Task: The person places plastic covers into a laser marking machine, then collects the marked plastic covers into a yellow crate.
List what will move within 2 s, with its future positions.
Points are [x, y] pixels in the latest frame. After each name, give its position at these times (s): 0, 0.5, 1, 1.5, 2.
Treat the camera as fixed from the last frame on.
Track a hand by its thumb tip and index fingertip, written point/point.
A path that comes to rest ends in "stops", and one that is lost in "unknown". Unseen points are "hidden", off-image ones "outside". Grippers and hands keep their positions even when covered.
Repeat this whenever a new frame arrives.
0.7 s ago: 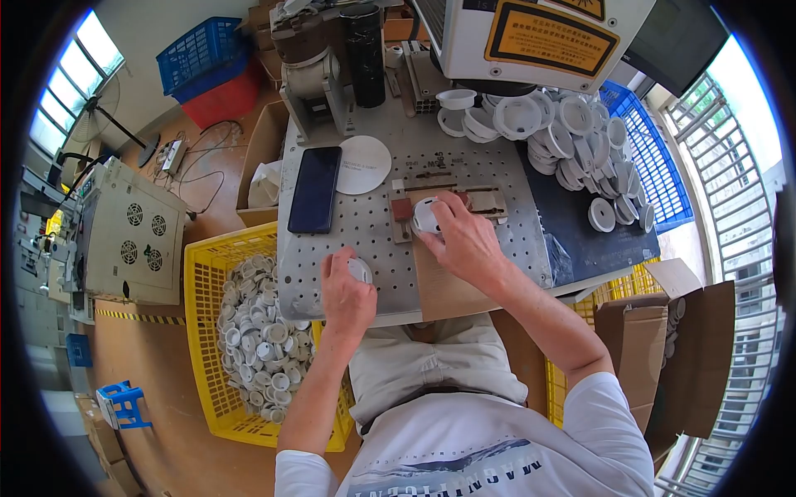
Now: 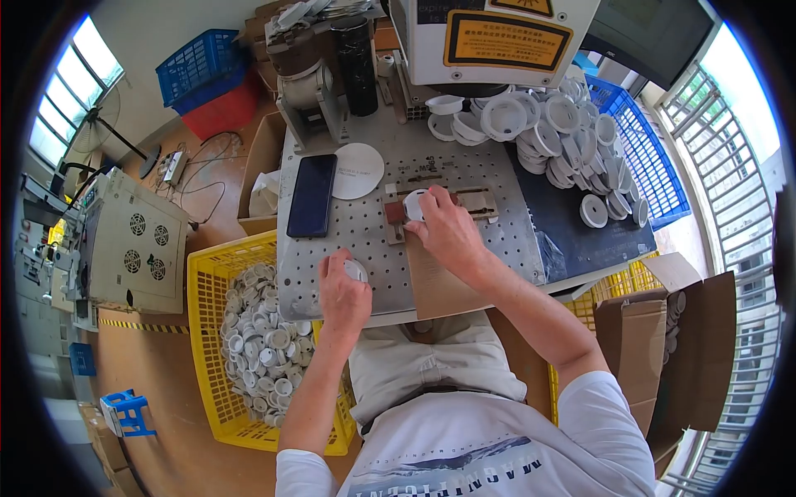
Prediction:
white round plastic cover: [353, 272] [236, 350] hidden hidden hidden
white round plastic cover: [418, 206] [423, 208] [423, 208] [387, 271] [347, 276]
white round plastic cover: [593, 211] [598, 207] [579, 214] [470, 247] [448, 246]
left hand: [356, 286]/[357, 273] [234, 353]/[227, 336] [368, 238]/[368, 231] [393, 288]/[392, 283] [351, 289]/[349, 285]
right hand: [413, 225]/[428, 205] [575, 219]/[585, 207] [582, 224]/[583, 219] [490, 237]/[487, 231] [447, 266]/[457, 223]

